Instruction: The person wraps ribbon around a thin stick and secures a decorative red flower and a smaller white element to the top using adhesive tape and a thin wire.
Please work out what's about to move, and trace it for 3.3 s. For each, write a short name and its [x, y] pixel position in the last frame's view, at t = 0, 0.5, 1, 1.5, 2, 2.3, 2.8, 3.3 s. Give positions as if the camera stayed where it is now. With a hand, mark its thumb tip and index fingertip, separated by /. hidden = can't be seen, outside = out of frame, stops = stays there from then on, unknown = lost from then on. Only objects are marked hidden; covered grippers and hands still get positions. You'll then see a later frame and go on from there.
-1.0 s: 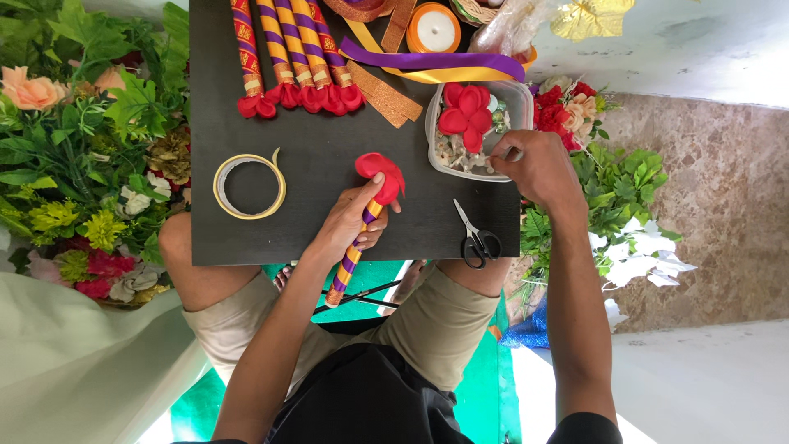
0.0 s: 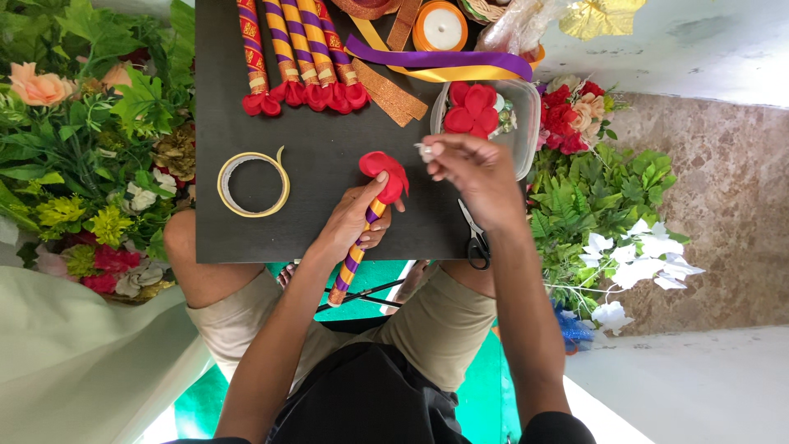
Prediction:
small white flower piece: [425, 152] [403, 157] [400, 160] [396, 164] [392, 168] hidden hidden hidden
left hand: [387, 171]/[381, 213] [385, 172]/[388, 211] [385, 172]/[386, 211] [386, 172]/[381, 216] [373, 173]/[388, 210] [379, 179]/[392, 208] [384, 174]/[390, 213] [392, 175]/[399, 215]
right hand: [433, 151]/[430, 137] [409, 152]/[405, 147] [406, 156]/[401, 149] [401, 161]/[397, 156] [403, 168]/[400, 170] [393, 208]/[398, 173] [404, 181]/[391, 176] [408, 185]/[395, 183]

